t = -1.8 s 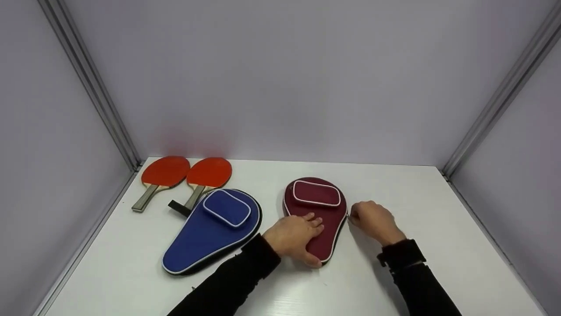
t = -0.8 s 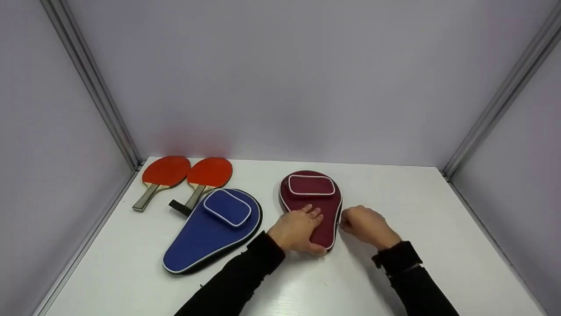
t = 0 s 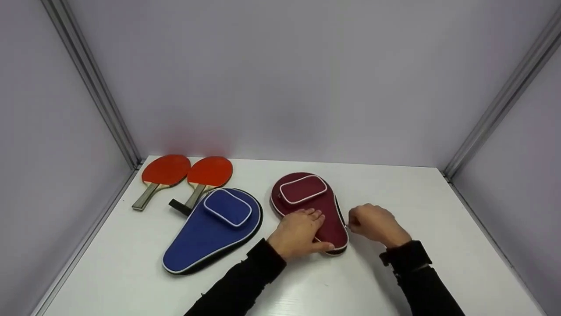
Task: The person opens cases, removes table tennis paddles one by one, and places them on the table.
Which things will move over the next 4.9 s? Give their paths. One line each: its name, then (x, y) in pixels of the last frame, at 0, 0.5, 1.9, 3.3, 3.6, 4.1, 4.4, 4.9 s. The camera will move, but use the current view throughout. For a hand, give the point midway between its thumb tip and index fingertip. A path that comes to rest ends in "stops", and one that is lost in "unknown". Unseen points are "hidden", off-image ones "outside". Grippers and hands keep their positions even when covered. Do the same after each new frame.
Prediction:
maroon paddle case: (309, 209) (312, 216) (312, 204) (311, 200) (310, 205) (312, 228) (307, 241) (313, 241)
left hand: (327, 229) (332, 235) (303, 203) (299, 183) (298, 186) (307, 204) (308, 215) (329, 214)
right hand: (353, 227) (356, 221) (367, 220) (343, 237) (337, 240) (347, 216) stops

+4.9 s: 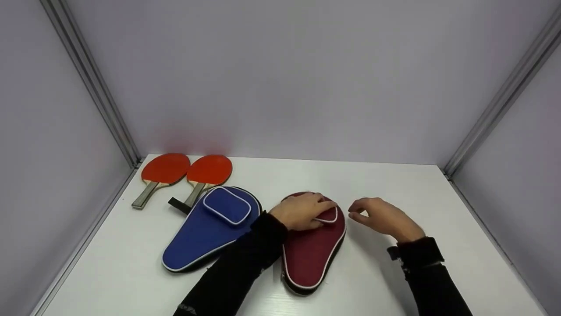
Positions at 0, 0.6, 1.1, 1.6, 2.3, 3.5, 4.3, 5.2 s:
maroon paddle case: (313, 239) (328, 218) (321, 218) (316, 218) (308, 218) (301, 219) hidden hidden
red paddle with dark purple handle: hidden hidden (327, 209) (327, 209) (327, 209) (327, 209) (325, 206) (337, 188)
left hand: (329, 212) (322, 178) (303, 169) (294, 173) (277, 173) (286, 216) unknown
right hand: (347, 213) (357, 210) (358, 219) (367, 221) (354, 212) (344, 216) (319, 232) (338, 200)

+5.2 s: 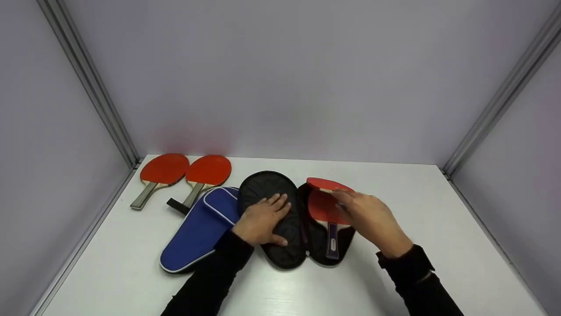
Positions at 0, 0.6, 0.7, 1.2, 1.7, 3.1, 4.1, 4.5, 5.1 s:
red paddle with dark purple handle: (335, 189) (355, 176) (366, 173) (403, 173) (423, 178) (420, 185) stops
right hand: (337, 200) (378, 174) (388, 172) (427, 171) (445, 172) (442, 207) (386, 185) (362, 194) (337, 228)

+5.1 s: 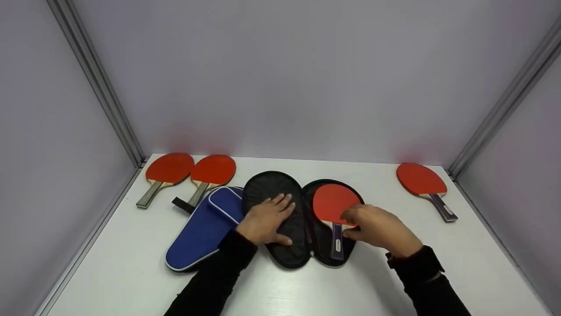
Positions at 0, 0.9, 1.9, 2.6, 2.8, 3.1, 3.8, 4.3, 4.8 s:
red paddle with dark purple handle: (337, 213) (337, 213) (350, 197) (348, 189) (349, 181) (359, 174) (380, 171) (380, 178) (378, 179)
right hand: (343, 229) (328, 249) (357, 215) (368, 197) (371, 190) (380, 185) (396, 185) (394, 189) (382, 202)

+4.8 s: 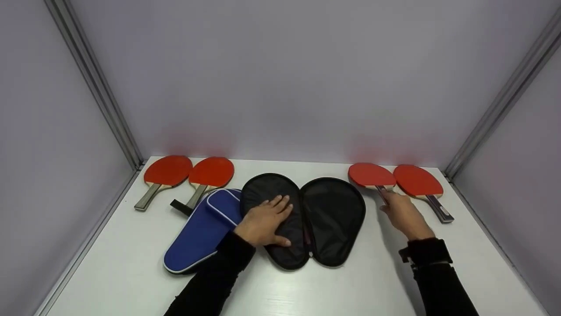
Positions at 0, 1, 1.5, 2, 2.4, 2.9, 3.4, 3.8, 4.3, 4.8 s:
maroon paddle case: (303, 221) (303, 221) (302, 220) (302, 220) (302, 219) (303, 223) (306, 229) (307, 229) (306, 231) (306, 239)
left hand: (292, 223) (291, 221) (279, 207) (240, 181) (251, 186) (258, 175) (274, 183) (286, 194) (293, 196) (295, 214)
right hand: (379, 203) (384, 213) (365, 208) (359, 214) (355, 222) (351, 225) (344, 227) (344, 228) (339, 231) (342, 225)

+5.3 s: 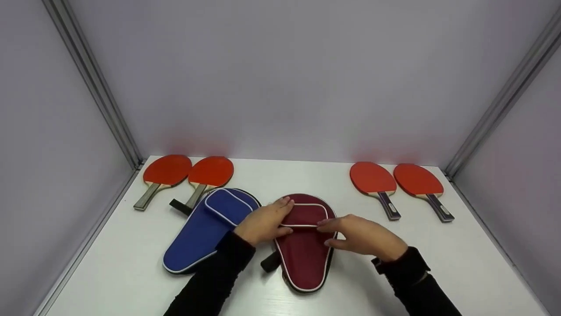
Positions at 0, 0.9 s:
maroon paddle case: (305, 239) (318, 206)

